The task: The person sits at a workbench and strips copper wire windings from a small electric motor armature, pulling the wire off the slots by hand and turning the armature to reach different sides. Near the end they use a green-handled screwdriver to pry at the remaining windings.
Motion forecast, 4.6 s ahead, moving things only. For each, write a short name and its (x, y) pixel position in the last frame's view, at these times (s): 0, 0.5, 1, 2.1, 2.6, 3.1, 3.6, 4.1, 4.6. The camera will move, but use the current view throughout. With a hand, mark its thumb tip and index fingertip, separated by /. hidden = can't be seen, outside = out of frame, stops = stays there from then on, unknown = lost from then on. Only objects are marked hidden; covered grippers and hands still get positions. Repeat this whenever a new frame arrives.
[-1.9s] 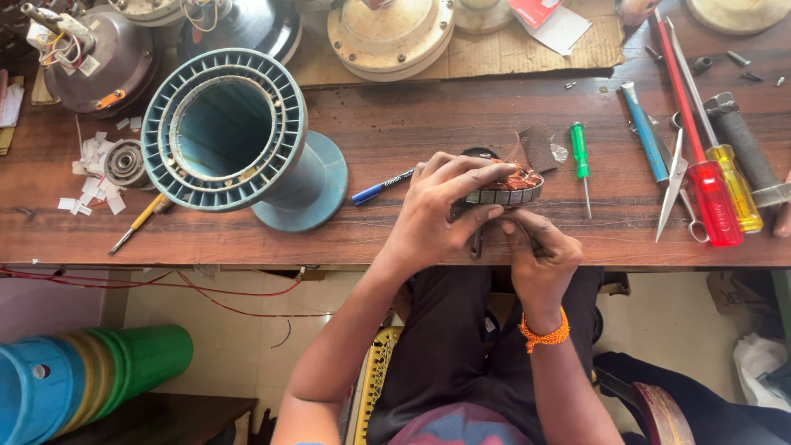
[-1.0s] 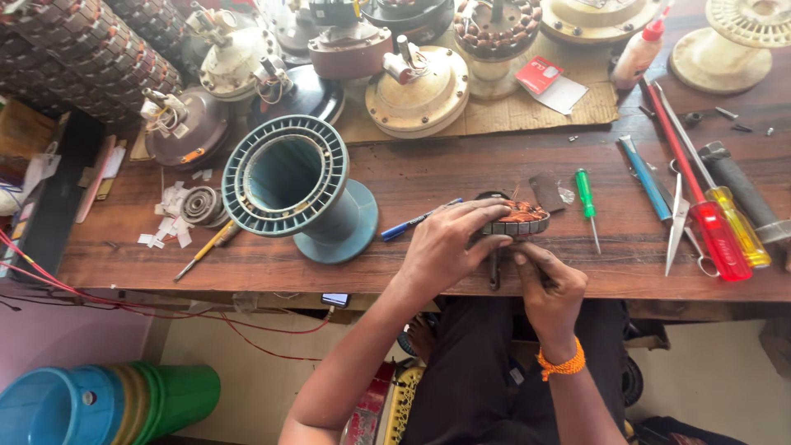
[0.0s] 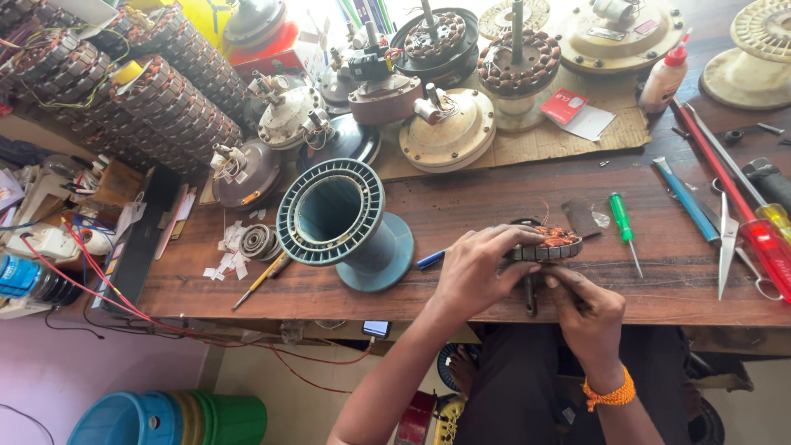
motor armature with copper windings: (539, 245) (541, 244) (537, 240) (541, 236) (544, 237) (548, 239) (547, 239) (546, 239) (552, 235)
left hand: (536, 268)/(538, 238) (536, 264)/(540, 234) (527, 279)/(565, 269) (546, 262)/(531, 251) (550, 252)/(546, 223) (540, 255)/(547, 225) (535, 261)/(540, 224) (533, 268)/(558, 266) (546, 262)/(533, 260)
right hand: (550, 278)/(551, 264) (555, 279)/(557, 263) (559, 278)/(561, 264) (570, 242)/(572, 234) (554, 211)/(557, 207) (589, 243)/(596, 240) (565, 271)/(569, 267) (558, 283)/(561, 280) (580, 268)/(586, 264)

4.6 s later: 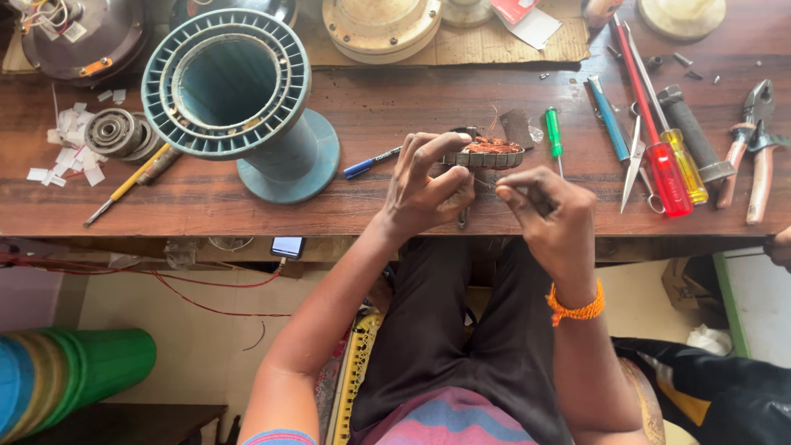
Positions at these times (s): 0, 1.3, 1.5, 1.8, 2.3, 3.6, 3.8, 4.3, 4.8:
motor armature with copper windings: (480, 153) (479, 154) (479, 153) (452, 155) (462, 157) (464, 159) (461, 160) (465, 163) (468, 162)
left hand: (470, 182)/(459, 178) (475, 172)/(468, 149) (472, 170)/(477, 156) (449, 192)/(462, 196) (456, 185)/(447, 188) (459, 176)/(449, 175) (461, 178)/(455, 176) (464, 183)/(466, 156) (454, 180)/(469, 153)
right hand: (502, 188)/(509, 184) (489, 179)/(496, 179) (475, 191)/(482, 192) (460, 209)/(460, 202) (479, 209)/(484, 203) (468, 138)/(472, 137) (470, 135)/(472, 132) (490, 169)/(498, 166) (473, 193)/(481, 192)

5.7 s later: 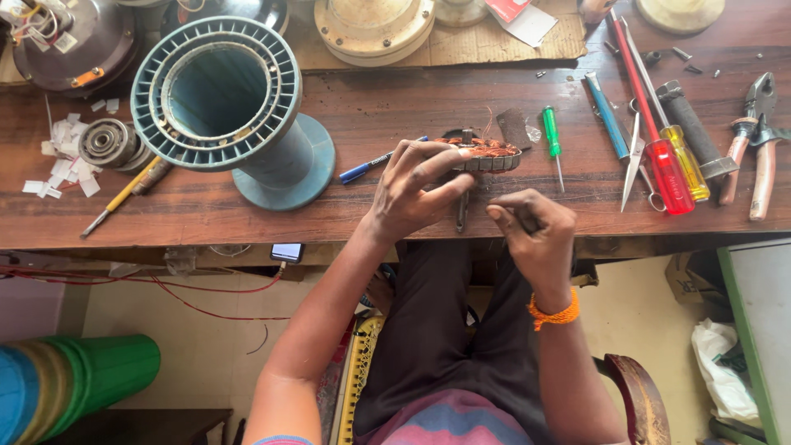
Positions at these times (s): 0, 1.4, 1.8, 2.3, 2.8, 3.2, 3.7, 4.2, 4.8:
left hand: (456, 185)/(468, 180) (482, 191)/(480, 151) (485, 176)/(490, 140) (477, 178)/(480, 144) (451, 185)/(484, 178) (460, 186)/(465, 185) (460, 182)/(450, 175) (470, 180)/(458, 179) (470, 176)/(455, 172)
right hand: (490, 204)/(496, 201) (489, 182)/(494, 182) (487, 186)/(497, 187) (481, 185)/(492, 185) (484, 185)/(486, 182) (489, 193)/(497, 193) (485, 152)/(495, 150) (491, 132)/(496, 128) (501, 173)/(511, 170)

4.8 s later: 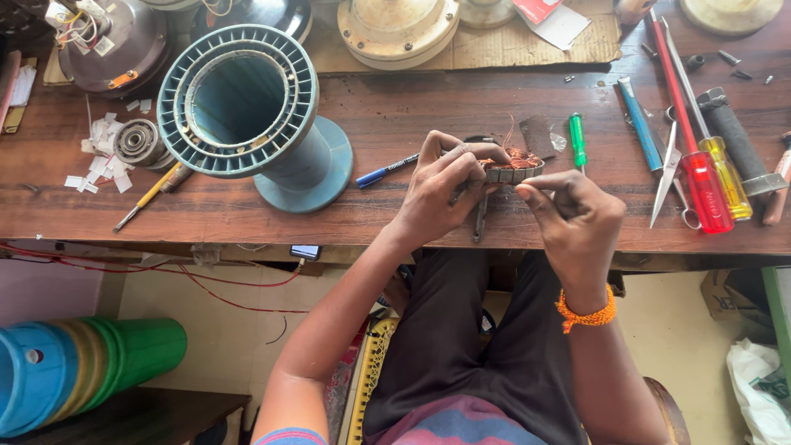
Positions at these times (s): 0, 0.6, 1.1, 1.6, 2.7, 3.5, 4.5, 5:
left hand: (490, 186)/(474, 182) (492, 203)/(510, 197) (482, 192)/(470, 189) (493, 188)/(479, 182) (487, 199)/(500, 197) (488, 187)/(473, 185) (487, 197)/(510, 193) (484, 188)/(473, 183)
right hand: (522, 184)/(533, 181) (502, 210)/(511, 209) (513, 187)/(522, 183) (510, 138)/(516, 131) (495, 216)/(501, 218) (505, 144)/(506, 137) (499, 208)/(505, 209) (506, 174)/(513, 168)

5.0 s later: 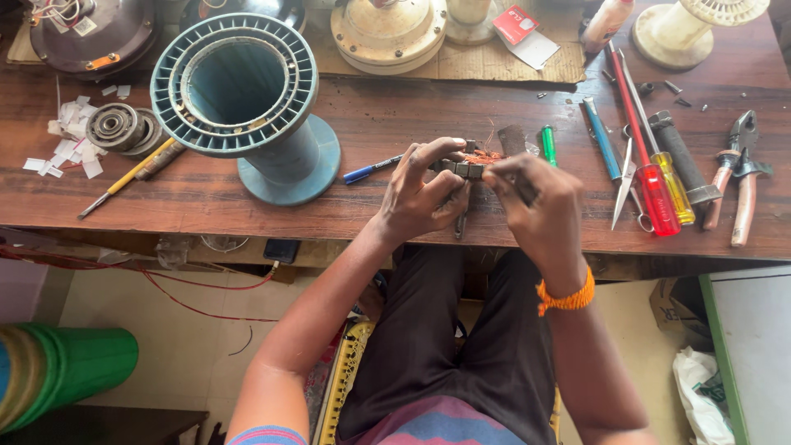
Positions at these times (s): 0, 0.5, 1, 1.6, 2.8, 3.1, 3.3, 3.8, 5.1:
left hand: (465, 188)/(456, 182) (469, 185)/(456, 182) (483, 186)/(470, 170) (473, 194)/(492, 186) (475, 187)/(462, 183) (473, 183)/(457, 180) (473, 183)/(457, 179) (475, 200)/(495, 196) (477, 186)/(462, 185)
right hand: (488, 173)/(494, 168) (489, 143)/(490, 141) (513, 177)/(519, 170) (488, 197)/(496, 196) (496, 148)/(499, 144) (511, 177)/(515, 172) (506, 185)/(512, 180) (488, 206)/(496, 212) (506, 153)/(513, 148)

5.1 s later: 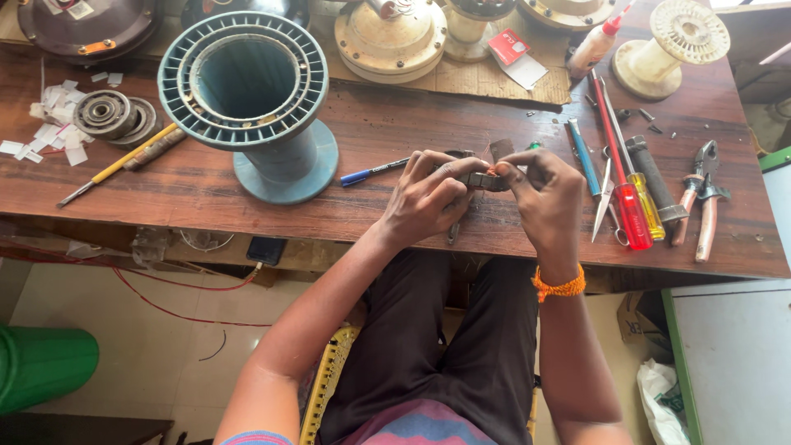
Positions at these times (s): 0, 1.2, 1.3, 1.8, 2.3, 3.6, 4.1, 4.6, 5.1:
right hand: (498, 165)/(505, 161) (487, 184)/(494, 183) (479, 165)/(484, 162) (496, 163)/(501, 156) (489, 203)/(495, 199) (499, 166)/(504, 161) (497, 203)/(503, 198) (480, 219)/(485, 216) (472, 163)/(475, 158)

